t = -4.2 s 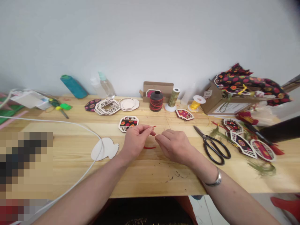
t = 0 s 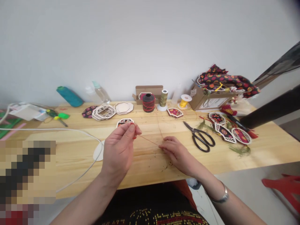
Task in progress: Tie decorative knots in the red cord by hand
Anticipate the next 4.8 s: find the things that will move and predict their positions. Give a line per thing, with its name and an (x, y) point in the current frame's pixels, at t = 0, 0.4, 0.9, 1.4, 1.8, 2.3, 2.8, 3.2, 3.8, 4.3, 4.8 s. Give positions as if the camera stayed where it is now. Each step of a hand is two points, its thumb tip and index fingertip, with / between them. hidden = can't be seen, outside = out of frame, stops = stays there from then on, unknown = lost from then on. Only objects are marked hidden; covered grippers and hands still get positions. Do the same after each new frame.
red cord: (133, 125) (158, 129) (170, 126) (167, 114) (157, 115) (153, 125) (149, 132) (147, 132) (150, 130) stops
black scissors: (199, 136) (199, 136) (199, 136) (199, 136) (199, 136) (199, 136) (199, 136) (196, 134) (189, 137) (167, 142) (167, 141)
thin gold thread: (150, 141) (162, 141) (167, 136) (172, 134) (167, 129) (162, 122) (161, 134) (160, 133) (161, 130) (160, 123) (159, 123)
left hand: (134, 126)/(137, 126) (158, 130)/(160, 132) (169, 126)/(172, 131) (168, 117)/(172, 121) (161, 117)/(162, 115) (149, 115)/(150, 116) (142, 116)/(141, 118) (141, 118)/(142, 119) (143, 117)/(145, 119) (143, 119)/(145, 120) (142, 118)/(144, 120)
right hand: (167, 149)/(158, 148) (164, 129)/(161, 123) (168, 119)/(172, 125) (173, 129)/(164, 113) (159, 131)/(153, 121) (157, 134)/(160, 145) (186, 139)/(181, 132) (209, 142)/(203, 137) (185, 145)/(187, 139) (169, 149)/(172, 141) (170, 145)/(174, 144)

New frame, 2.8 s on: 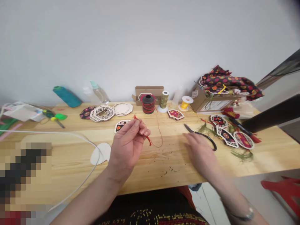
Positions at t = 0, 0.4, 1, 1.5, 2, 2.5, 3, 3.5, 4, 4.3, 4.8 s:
red cord: (148, 138) (146, 139) (149, 137) (149, 138) (149, 140) (149, 147) (147, 150) (142, 151) (143, 147) (142, 147) (146, 146)
black scissors: (199, 136) (197, 138) (190, 143) (167, 147) (166, 145) (203, 136) stops
thin gold thread: (161, 141) (160, 141) (161, 138) (160, 130) (159, 130) (161, 126) stops
left hand: (141, 121)/(140, 123) (139, 123)/(140, 126) (142, 122)/(144, 125) (142, 124)/(144, 127) (140, 124)/(143, 127) (152, 132)/(153, 133) (157, 133)/(157, 137) (153, 132)/(154, 134) (147, 128)/(147, 126) (149, 130)/(149, 130) (145, 126)/(145, 126)
right hand: (186, 143)/(182, 136) (210, 147)/(204, 140) (185, 151)/(188, 144) (168, 154)/(172, 145) (170, 149)/(174, 148) (204, 139)/(209, 141) (164, 128)/(162, 130) (151, 126)/(153, 132) (147, 132)/(145, 131) (148, 133)/(146, 135) (150, 137)/(151, 139)

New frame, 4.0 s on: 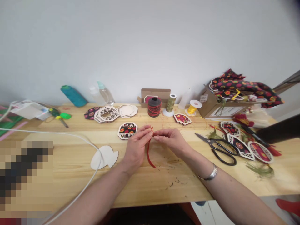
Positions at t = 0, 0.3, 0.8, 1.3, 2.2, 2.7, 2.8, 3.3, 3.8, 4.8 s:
red cord: (148, 154) (148, 154) (152, 153) (146, 156) (149, 162) stops
left hand: (154, 133)/(153, 131) (155, 135)/(155, 134) (152, 130)/(152, 130) (152, 131)/(152, 132) (163, 141)/(162, 145) (160, 138)/(162, 137) (159, 138)/(160, 138) (156, 138)/(158, 137) (158, 138)/(159, 139) (159, 137)/(159, 135)
right hand: (154, 137)/(151, 135) (154, 138)/(151, 140) (157, 143)/(157, 144) (156, 168)/(152, 175) (164, 144)/(163, 146) (162, 145)/(163, 147) (160, 146)/(164, 151) (168, 132)/(160, 133) (160, 144)/(157, 146) (159, 141)/(159, 144)

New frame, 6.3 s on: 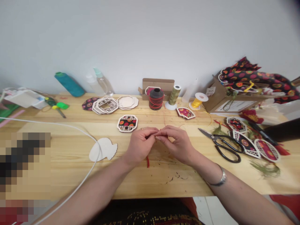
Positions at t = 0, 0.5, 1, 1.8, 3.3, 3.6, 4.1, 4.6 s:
left hand: (157, 134)/(163, 133) (158, 135)/(161, 136) (157, 130)/(157, 132) (156, 130)/(157, 131) (154, 127)/(155, 128) (155, 127)/(155, 128) (156, 129)/(157, 129) (164, 136)/(167, 135)
right hand: (158, 137)/(155, 137) (159, 137)/(157, 139) (160, 145)/(157, 151) (151, 141)/(158, 149) (152, 169)/(155, 166) (154, 181)/(158, 177) (166, 171)/(175, 172) (161, 132)/(165, 134)

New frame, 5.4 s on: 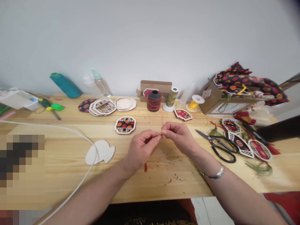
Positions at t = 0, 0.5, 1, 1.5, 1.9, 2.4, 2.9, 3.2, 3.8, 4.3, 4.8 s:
red cord: (145, 166) (144, 161) (143, 159) (143, 159) (143, 159) (143, 160) (143, 161) (142, 157) (143, 161) (142, 167) (176, 138)
left hand: (161, 137)/(164, 138) (155, 132)/(157, 133) (153, 130)/(154, 133) (152, 129)/(154, 131) (151, 129)/(152, 131) (152, 129)/(154, 132) (155, 130)/(156, 132) (155, 129)/(155, 131) (160, 133)/(164, 135) (163, 137)/(167, 140) (174, 161)/(178, 171)
right hand: (160, 131)/(164, 134) (155, 141)/(149, 133) (156, 140)/(152, 143) (159, 140)/(154, 139) (160, 143)/(154, 139) (159, 147)/(155, 147) (158, 153)/(153, 154) (153, 167)/(157, 169) (160, 130)/(162, 134) (163, 128)/(166, 133) (182, 112)/(180, 119)

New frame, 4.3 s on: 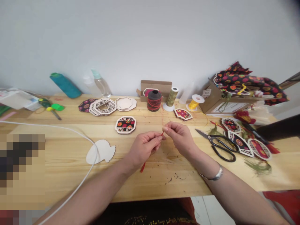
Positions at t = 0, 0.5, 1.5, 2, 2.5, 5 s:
red cord: (143, 166) (176, 138) (165, 167) (178, 207) (178, 208) (155, 156)
flat white cutout: (100, 152) (100, 152) (100, 152) (100, 152) (146, 144) (244, 74)
left hand: (164, 137)/(167, 140) (174, 160)/(178, 170) (169, 147)/(174, 155) (176, 210)/(183, 224) (176, 212)/outside (159, 131)/(161, 136)
right hand: (163, 127)/(166, 132) (182, 112)/(180, 119) (160, 124)/(160, 128) (128, 161)/(117, 156) (149, 157)/(150, 142) unknown

